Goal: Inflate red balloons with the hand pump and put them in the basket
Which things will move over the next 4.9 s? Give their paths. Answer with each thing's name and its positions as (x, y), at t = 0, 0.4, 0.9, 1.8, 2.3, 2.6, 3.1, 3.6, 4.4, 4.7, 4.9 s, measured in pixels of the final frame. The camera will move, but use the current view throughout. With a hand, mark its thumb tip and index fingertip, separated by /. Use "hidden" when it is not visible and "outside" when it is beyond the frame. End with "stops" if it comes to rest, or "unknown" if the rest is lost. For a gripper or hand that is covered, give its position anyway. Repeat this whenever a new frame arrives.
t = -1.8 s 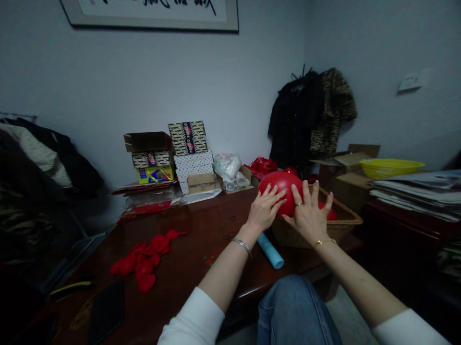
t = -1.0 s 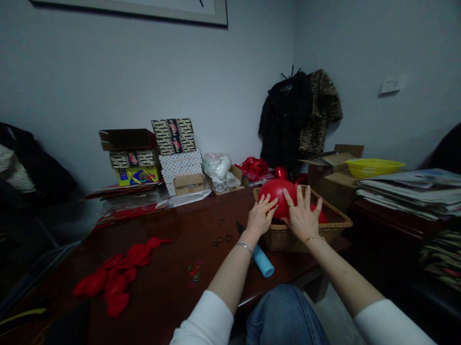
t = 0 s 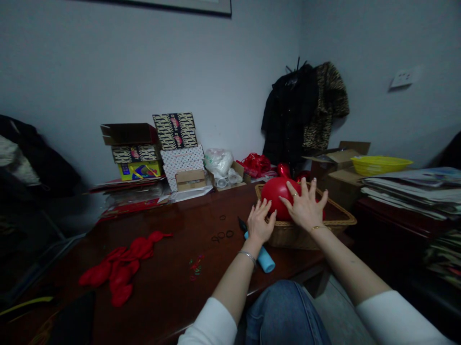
large inflated red balloon: (280, 196) (281, 200) (291, 202) stops
small red balloon: (120, 279) (120, 279) (120, 279) (120, 279) (120, 279) (127, 274) (137, 266) (160, 268) (161, 261) stops
blue hand pump: (264, 258) (264, 258) (264, 258) (264, 258) (264, 258) (264, 258) (255, 245) (255, 246) (218, 262) (208, 276) (207, 277)
left hand: (275, 215)/(274, 202) (268, 213)/(262, 197) (242, 219)/(235, 202) (163, 262)/(153, 247) (132, 283)/(123, 268) (124, 285)/(126, 274) (132, 262)/(140, 263) (156, 258)/(150, 254) (160, 257)/(162, 256) stops
right hand: (284, 198)/(290, 183) (285, 198)/(291, 182) (254, 206)/(263, 186) (189, 255)/(191, 237) (175, 267)/(180, 246) (197, 256)/(199, 239) (244, 242)/(250, 232) (248, 243)/(251, 232) (213, 263)/(209, 244) (202, 278)/(195, 259) (201, 277)/(194, 258)

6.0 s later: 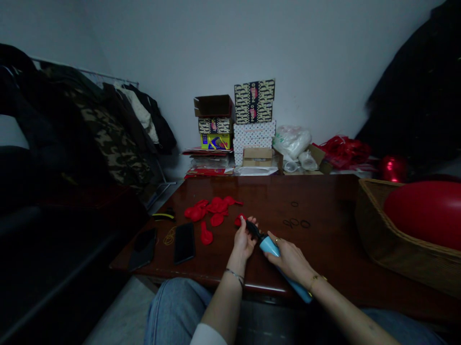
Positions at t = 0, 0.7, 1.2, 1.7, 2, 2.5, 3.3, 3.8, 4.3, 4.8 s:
small red balloon: (238, 222) (236, 222) (230, 218) (223, 213) (226, 212) (225, 213) (225, 210) (225, 212) (218, 206) (229, 211)
blue hand pump: (279, 259) (273, 258) (268, 254) (272, 257) (275, 260) (270, 254) (282, 260) (272, 253) (293, 270) (277, 253)
left hand: (243, 218)/(251, 218) (240, 215)/(246, 219) (233, 211)/(241, 218) (229, 209)/(235, 215) (234, 210)/(240, 217) (234, 211)/(239, 219) (235, 208)/(239, 216) (236, 209)/(241, 217) (228, 204)/(233, 210) (240, 209)/(244, 218)
right hand: (269, 251)/(269, 231) (266, 255)/(265, 233) (271, 260)/(265, 236) (275, 263)/(268, 241) (279, 264)/(272, 242) (271, 259)/(266, 236) (282, 263)/(277, 241) (274, 258)/(270, 236) (295, 276)/(288, 251) (278, 257)/(274, 236)

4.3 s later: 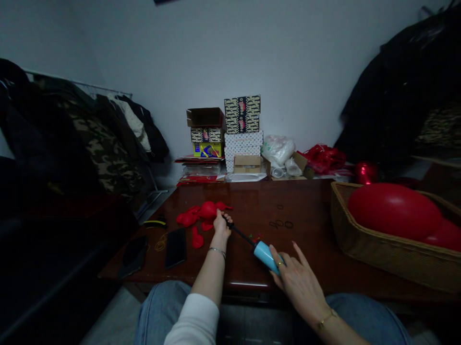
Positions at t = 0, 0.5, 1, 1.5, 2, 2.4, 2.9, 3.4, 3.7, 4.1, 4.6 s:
small red balloon: (209, 211) (218, 215) (217, 211) (206, 214) (215, 214) (207, 208) (202, 213) (213, 214) (208, 214) (204, 211) (214, 212)
blue hand pump: (271, 261) (258, 248) (260, 251) (271, 261) (253, 246) (259, 251) (269, 258) (253, 247) (259, 254) (269, 260) (252, 246)
left hand: (218, 208)/(223, 214) (229, 213)/(233, 220) (226, 214)/(229, 219) (219, 212)/(222, 217) (229, 215)/(232, 221) (219, 209)/(223, 215) (215, 210)/(219, 216) (227, 213)/(231, 221) (221, 212)/(225, 218) (218, 211)/(221, 215) (228, 213)/(231, 220)
right hand: (275, 268)/(270, 246) (262, 253)/(258, 235) (262, 258)/(259, 239) (274, 267)/(269, 246) (255, 252)/(253, 234) (263, 259)/(258, 239) (273, 264)/(267, 244) (255, 253)/(253, 234) (262, 262)/(259, 242) (274, 269)/(268, 247) (255, 253)/(253, 234)

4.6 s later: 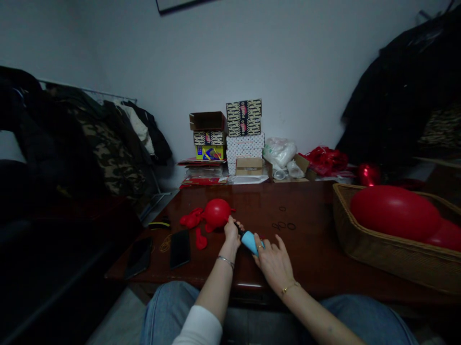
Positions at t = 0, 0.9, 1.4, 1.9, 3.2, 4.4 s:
small red balloon: (218, 214) (208, 213) (216, 211) (206, 211) (208, 213) (215, 214)
blue hand pump: (255, 247) (274, 263) (257, 248) (270, 263) (275, 267) (266, 262)
left hand: (231, 215)/(234, 221) (223, 212)/(226, 218) (231, 213)/(234, 220) (221, 212)/(224, 217) (224, 213)/(227, 219) (229, 216)/(232, 221)
right hand: (258, 254)/(256, 235) (276, 270)/(271, 248) (259, 254)/(257, 236) (274, 270)/(270, 249) (278, 274)/(273, 253) (269, 267)/(266, 247)

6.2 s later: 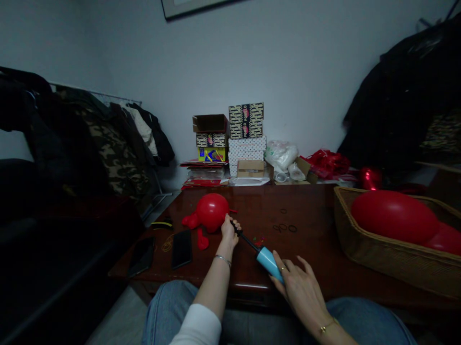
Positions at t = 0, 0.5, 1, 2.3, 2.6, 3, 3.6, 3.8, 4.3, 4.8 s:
small red balloon: (212, 212) (221, 212) (225, 212) (220, 215) (218, 213) (219, 213) (219, 216) (219, 215) (220, 213) (218, 211)
blue hand pump: (274, 268) (261, 255) (270, 263) (266, 261) (278, 273) (277, 271) (267, 262) (276, 272) (273, 266) (261, 256)
left hand: (227, 212)/(231, 220) (237, 216)/(240, 225) stops
right hand: (276, 273)/(273, 253) (263, 260)/(262, 242) (271, 267)/(270, 248) (267, 266)/(267, 247) (279, 280)/(277, 256) (277, 276)/(275, 255) (269, 267)/(267, 248) (277, 277)/(275, 255) (274, 271)/(272, 251) (263, 261)/(262, 243)

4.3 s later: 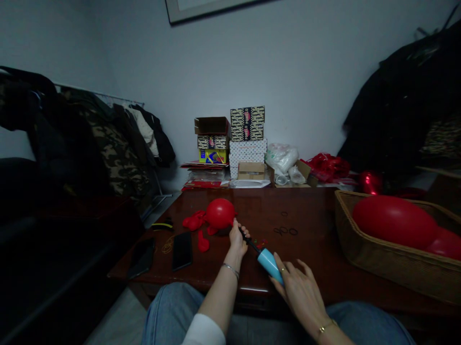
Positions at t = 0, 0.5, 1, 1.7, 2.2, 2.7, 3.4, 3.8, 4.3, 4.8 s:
blue hand pump: (274, 269) (263, 259) (283, 279) (263, 257) (283, 278) (267, 259) (285, 281) (270, 262) (265, 258) (280, 276)
right hand: (276, 274)/(273, 254) (265, 264)/(264, 246) (285, 287)/(283, 262) (264, 261)/(264, 243) (283, 286)/(282, 260) (269, 262)/(268, 244) (287, 290)/(284, 265) (272, 267)/(270, 249) (267, 265)/(265, 245) (282, 282)/(280, 260)

